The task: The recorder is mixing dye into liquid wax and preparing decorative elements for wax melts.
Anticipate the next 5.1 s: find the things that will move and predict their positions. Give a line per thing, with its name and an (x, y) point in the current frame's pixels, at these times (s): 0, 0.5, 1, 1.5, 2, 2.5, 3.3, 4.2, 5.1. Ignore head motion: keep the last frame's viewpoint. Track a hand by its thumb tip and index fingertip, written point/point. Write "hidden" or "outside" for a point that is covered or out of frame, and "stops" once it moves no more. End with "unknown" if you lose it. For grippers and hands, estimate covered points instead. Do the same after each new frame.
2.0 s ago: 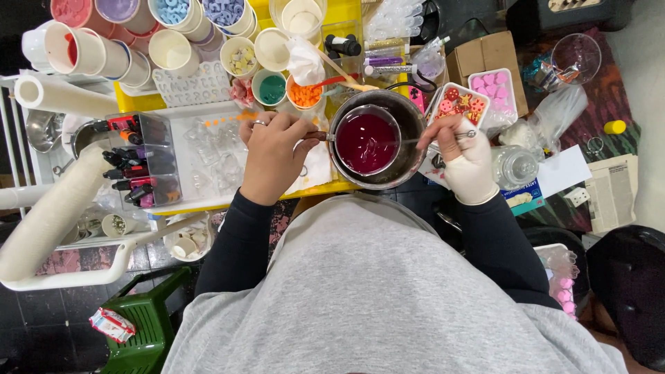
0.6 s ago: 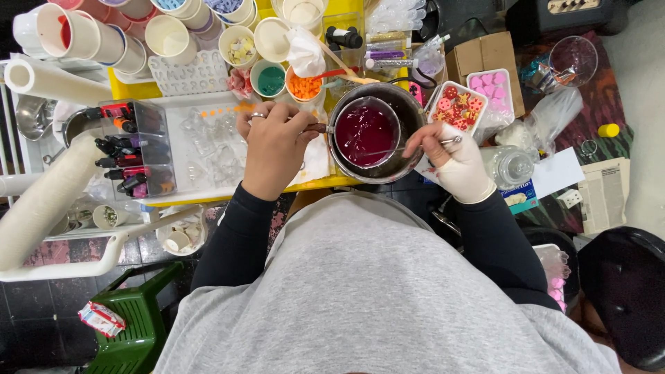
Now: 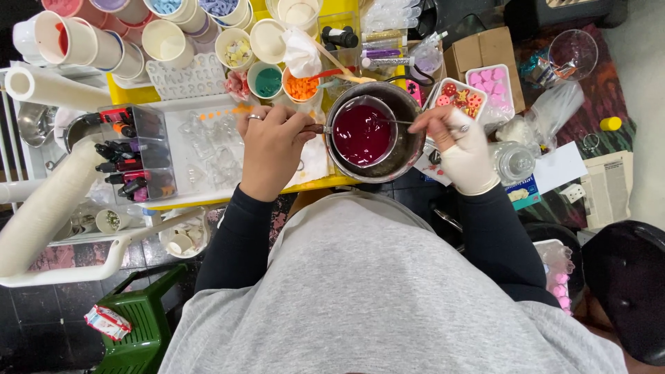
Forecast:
thin metal stirring rod: (412, 124) (408, 134) (415, 136) (409, 126) (427, 144) (453, 153) (451, 154) (417, 143) (363, 163)
left hand: (315, 133)/(310, 127) (316, 138)/(312, 131) (316, 138)/(312, 131) (314, 139)/(311, 132) (310, 136)/(306, 131) (306, 137)/(302, 132) stops
right hand: (428, 121)/(418, 127) (418, 138)/(409, 141) (428, 128)/(419, 135) (424, 125)/(412, 130) (455, 141)/(456, 130) (475, 150)/(478, 144) (486, 145)/(481, 142) (442, 155)/(433, 144) (368, 158)/(362, 157)

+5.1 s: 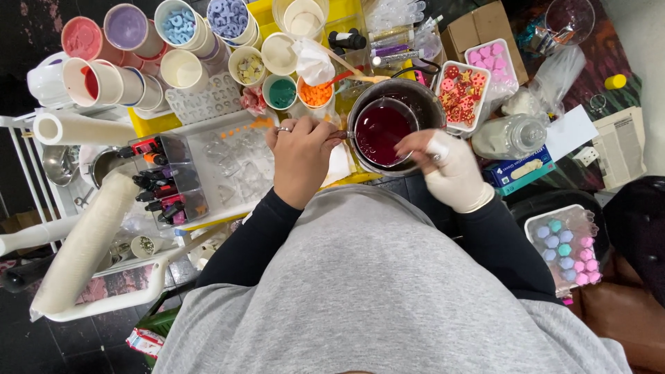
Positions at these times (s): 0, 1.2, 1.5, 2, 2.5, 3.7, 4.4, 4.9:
thin metal stirring rod: (406, 156) (460, 139) (483, 150) (476, 159) (464, 131) (392, 147) (387, 156) (398, 152)
left hand: (339, 138)/(334, 135) (339, 138)/(335, 133) (337, 138)/(335, 132) (337, 136)/(334, 130) (341, 135)/(334, 125) (275, 187)/(258, 169) (267, 198)/(263, 178) (267, 192)/(260, 173)
right hand: (411, 151)/(404, 150) (491, 132)/(487, 120) (508, 146)/(506, 137) (501, 161)/(494, 156) (516, 106)/(497, 105) (412, 161)/(413, 155) (409, 162)/(421, 159) (422, 149)/(491, 124)

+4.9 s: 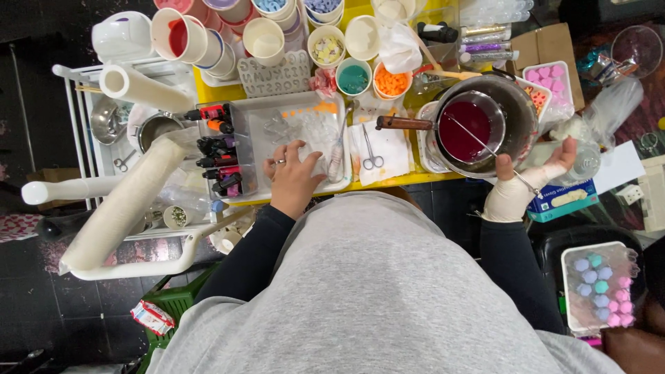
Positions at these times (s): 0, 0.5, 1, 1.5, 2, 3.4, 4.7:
thin metal stirring rod: (492, 154) (505, 146) stops
small white and yellow piece: hidden hidden hidden hidden hidden (361, 162) (368, 186)
left hand: (322, 179)/(319, 159) (335, 81)/(332, 80) (332, 39)/(332, 41) (337, 46)/(334, 44) (344, 72)/(333, 75) (347, 151)/(354, 156) (305, 112)/(313, 102)
right hand: (497, 158)/(567, 144) (493, 186)/(490, 194) (456, 193)/(464, 199) (455, 189)/(459, 195) (440, 179)/(446, 183) (363, 182)/(352, 177) (366, 194)/(371, 190)

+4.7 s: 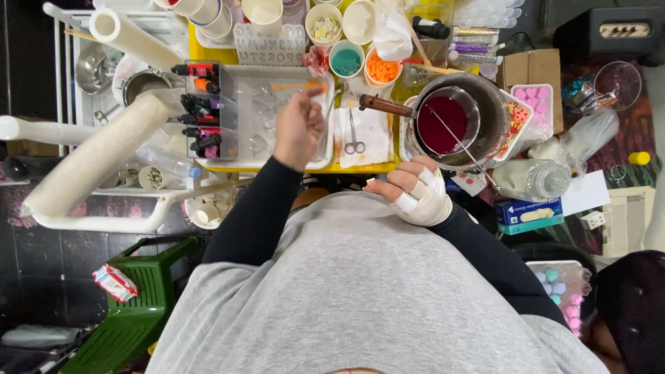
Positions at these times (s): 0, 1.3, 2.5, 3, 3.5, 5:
paper cup of yellow and white pieces: (324, 25) (333, 45) (382, 141) stops
small white and yellow piece: (370, 182) (382, 167) (402, 175) (368, 174) (358, 154) hidden
small clear plastic mold: hidden hidden hidden hidden (291, 151) (263, 161)
left hand: (313, 99)/(323, 89) (332, 75)/(331, 69) (376, 148)/(393, 139) (367, 168)/(371, 175) (356, 151)/(356, 153) (268, 161)/(274, 160)
right hand: (367, 190)/(373, 186) (373, 172)/(384, 169) (394, 181)/(405, 177) (369, 173)/(373, 174) (359, 166)/(365, 153) (312, 161)/(317, 156)

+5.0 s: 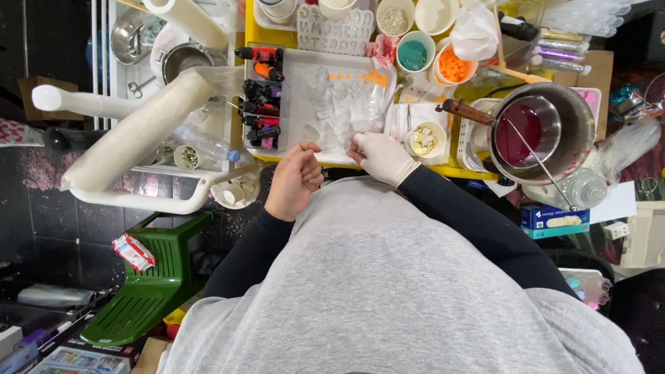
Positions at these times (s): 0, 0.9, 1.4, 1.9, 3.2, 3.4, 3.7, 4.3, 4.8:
small white and yellow piece: hidden (403, 173) (419, 175) (422, 178) (418, 193) (417, 192) (414, 190) (410, 181) (419, 174)
small clear plastic mold: (311, 152) (393, 170) (423, 177) (423, 180) (415, 191) (414, 191) (414, 189) (415, 184) (420, 180)
left hand: (309, 151)/(315, 150) (384, 139)/(402, 167) (399, 180)/(425, 165) (396, 177)/(427, 167) (392, 206)/(420, 184) (394, 205)/(419, 184) (391, 201)/(419, 181) (391, 190)/(417, 172) (396, 182)/(423, 171)
right hand: (350, 154)/(355, 149) (411, 182)/(414, 171) (420, 185)/(431, 183) (425, 187)/(438, 180) (420, 203)/(425, 198) (420, 204)/(424, 195) (421, 201)/(422, 193) (415, 196)/(421, 183) (423, 187)/(430, 181)

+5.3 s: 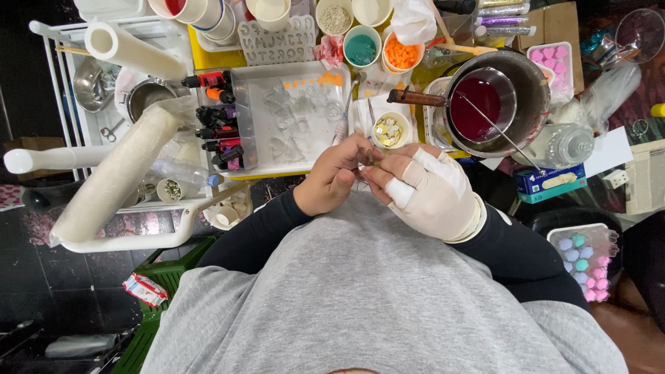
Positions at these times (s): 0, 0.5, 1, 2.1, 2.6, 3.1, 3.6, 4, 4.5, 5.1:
small white and yellow piece: (361, 167) (360, 168) (366, 148) (366, 156) (363, 152) (360, 151) hidden hidden hidden hidden
small clear plastic mold: (359, 172) (358, 170) (360, 153) (359, 153) (360, 154) (360, 156) (363, 150) (358, 151) (363, 156) (367, 157)
left hand: (342, 179)/(378, 158) (340, 179)/(378, 157) (354, 174)/(380, 131) (358, 176)/(372, 134) (356, 173)/(372, 133) (354, 172)/(369, 133) (355, 165)/(358, 129) (347, 157)/(358, 133) (369, 168)/(365, 147) (370, 169)/(367, 150)
right hand: (371, 182)/(367, 170) (369, 183)/(366, 170) (380, 159)/(381, 150) (379, 161)/(377, 153) (376, 157)/(374, 148) (375, 161)/(371, 149) (368, 180)/(369, 150) (368, 171)/(367, 149) (372, 166)/(377, 157) (371, 167)/(377, 162)

